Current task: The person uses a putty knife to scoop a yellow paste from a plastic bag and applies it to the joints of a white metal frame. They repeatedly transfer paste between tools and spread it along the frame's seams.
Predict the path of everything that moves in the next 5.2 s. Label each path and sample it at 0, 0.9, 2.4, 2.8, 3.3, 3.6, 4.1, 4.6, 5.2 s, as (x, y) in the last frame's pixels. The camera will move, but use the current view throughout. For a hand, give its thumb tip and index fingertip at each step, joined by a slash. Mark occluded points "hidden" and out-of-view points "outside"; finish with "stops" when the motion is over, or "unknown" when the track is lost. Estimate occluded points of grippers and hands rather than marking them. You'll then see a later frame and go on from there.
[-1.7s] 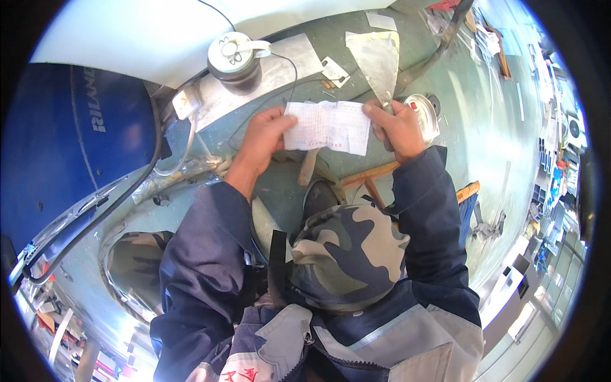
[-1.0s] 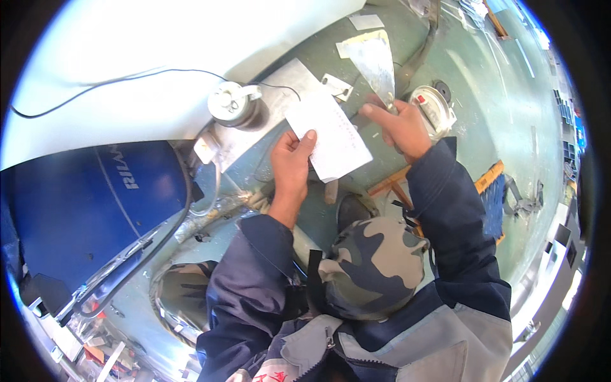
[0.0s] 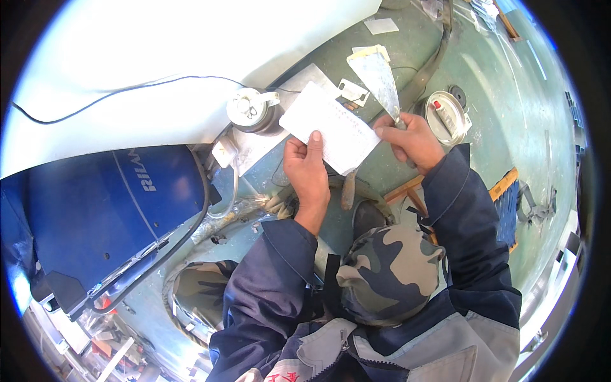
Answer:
right hand: (378, 131)/(375, 130) (379, 130)/(378, 129) (384, 125)/(382, 121) stops

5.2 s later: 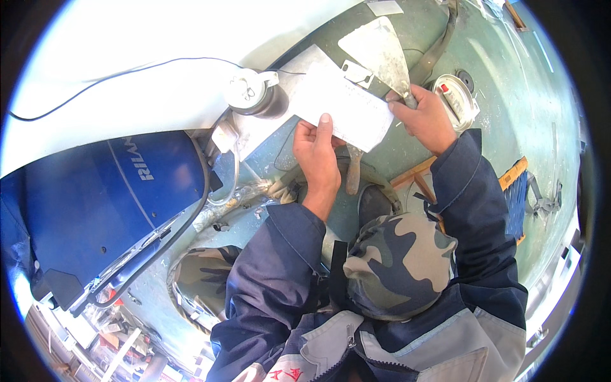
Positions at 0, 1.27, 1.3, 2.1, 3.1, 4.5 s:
white paper slip: (343, 106) (359, 141) (355, 146) (329, 125) (344, 120) (344, 122)
putty knife with gray handle: (383, 59) (397, 61) (392, 59) (386, 88) (377, 127) (365, 145)
left hand: (322, 116)/(323, 113) (333, 137)/(336, 130) (332, 141)/(334, 133) (308, 129)/(307, 118) (338, 131)/(332, 118) (335, 127)/(333, 124)
right hand: (392, 105)/(390, 102) (392, 100)/(394, 97) (394, 100)/(395, 98) (409, 123)/(408, 128) (393, 148)/(396, 151) (387, 163)/(395, 159)

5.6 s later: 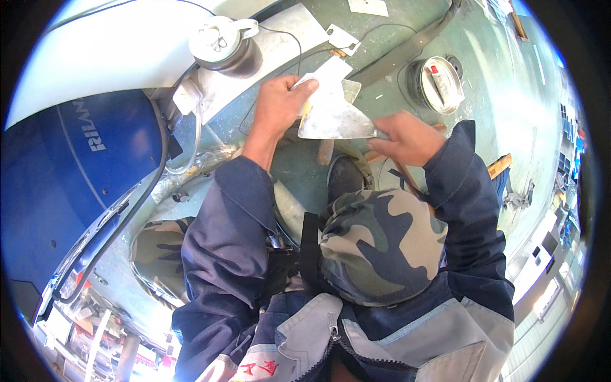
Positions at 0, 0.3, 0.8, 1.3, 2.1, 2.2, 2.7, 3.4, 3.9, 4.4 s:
white paper slip: (325, 80) (310, 82) (314, 81) (309, 79) (324, 93) (324, 95) (325, 94) (315, 89) (316, 86) (314, 70)
putty knife with gray handle: (341, 122) (352, 132) (340, 75) (342, 74) (348, 81) (348, 81) (349, 81) (382, 51) (381, 49) (366, 51)
left hand: (315, 83)/(313, 88) (302, 79)/(301, 81) (304, 80)/(313, 71) (284, 69)/(306, 66) (317, 78)/(321, 88) (317, 79)/(321, 90) (317, 82)/(317, 97) (307, 84)/(308, 98) (306, 81)/(312, 83) (303, 77)/(306, 63)
right hand: (370, 144)/(381, 138) (387, 150)/(395, 143) (382, 114)/(370, 80) (390, 109)/(370, 80) (404, 107)/(373, 80) (403, 107)/(373, 80) (397, 103)/(374, 80) (417, 91)/(405, 66) (413, 78)/(396, 67) (398, 90)/(392, 66)

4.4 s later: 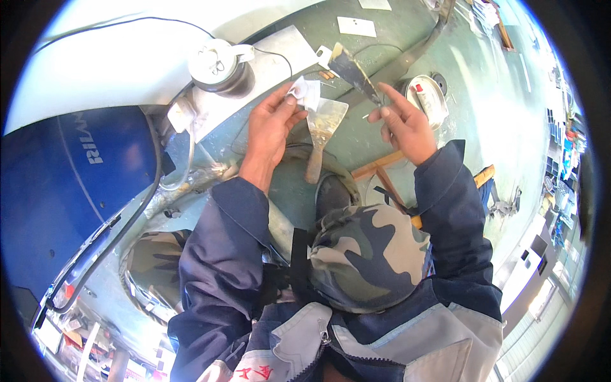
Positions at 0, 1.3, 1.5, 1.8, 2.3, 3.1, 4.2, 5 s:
white paper slip: (305, 93) (295, 82) (297, 87) (303, 88) (295, 80) (306, 89) (294, 73) (309, 77)
putty knife with gray handle: (354, 74) (328, 92) (334, 90) (360, 73) (326, 90) (331, 83) (329, 87) (333, 88)
left hand: (294, 99)/(297, 86) (290, 96)/(296, 95) (282, 91)/(291, 90) (288, 95)/(296, 94) (293, 92)/(298, 85) (304, 98)/(306, 89) (294, 84)/(290, 79) (308, 82)/(307, 75)
right hand: (384, 111)/(378, 87) (374, 131)/(351, 109) (377, 130)/(356, 108) (390, 116)/(377, 94) (370, 132)/(350, 110) (367, 122)/(351, 99) (362, 120)/(351, 103) (365, 121)/(353, 105)

